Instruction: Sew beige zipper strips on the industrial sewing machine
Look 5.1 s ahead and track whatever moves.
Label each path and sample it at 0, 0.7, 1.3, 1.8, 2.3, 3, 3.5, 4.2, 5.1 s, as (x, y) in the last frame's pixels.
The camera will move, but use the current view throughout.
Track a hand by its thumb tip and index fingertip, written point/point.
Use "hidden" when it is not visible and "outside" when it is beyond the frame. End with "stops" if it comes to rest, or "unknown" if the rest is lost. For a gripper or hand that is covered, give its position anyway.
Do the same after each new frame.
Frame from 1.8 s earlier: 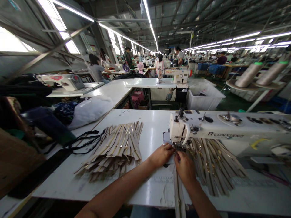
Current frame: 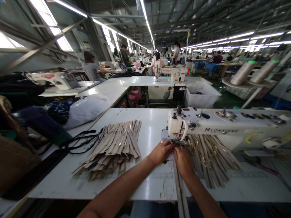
beige zipper strip: (178, 180) (178, 182) (178, 171) (174, 160) (174, 159) (173, 159) (168, 161) (168, 160) (108, 144)
left hand: (173, 150)/(177, 146) (173, 151)/(177, 150) (174, 154)/(175, 154) (172, 152)/(174, 151) (172, 151)/(175, 150) (172, 151)/(175, 151) (164, 159)/(167, 158) (164, 163)/(167, 160) (110, 141)/(112, 140)
right hand: (176, 151)/(174, 150) (179, 163)/(174, 160) (179, 157)/(173, 155) (176, 151)/(172, 149) (175, 151)/(172, 147) (175, 151)/(172, 147) (170, 155)/(167, 150) (170, 157)/(168, 152) (169, 158)/(167, 153)

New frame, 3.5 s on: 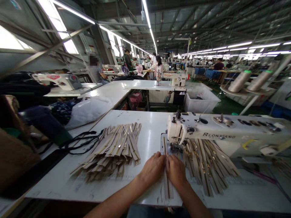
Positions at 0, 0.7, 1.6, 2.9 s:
beige zipper strip: (166, 165) (166, 164) (107, 146) hidden
left hand: (162, 163)/(166, 162) (162, 168)/(165, 164) (109, 143)/(112, 142) (136, 162)/(139, 159)

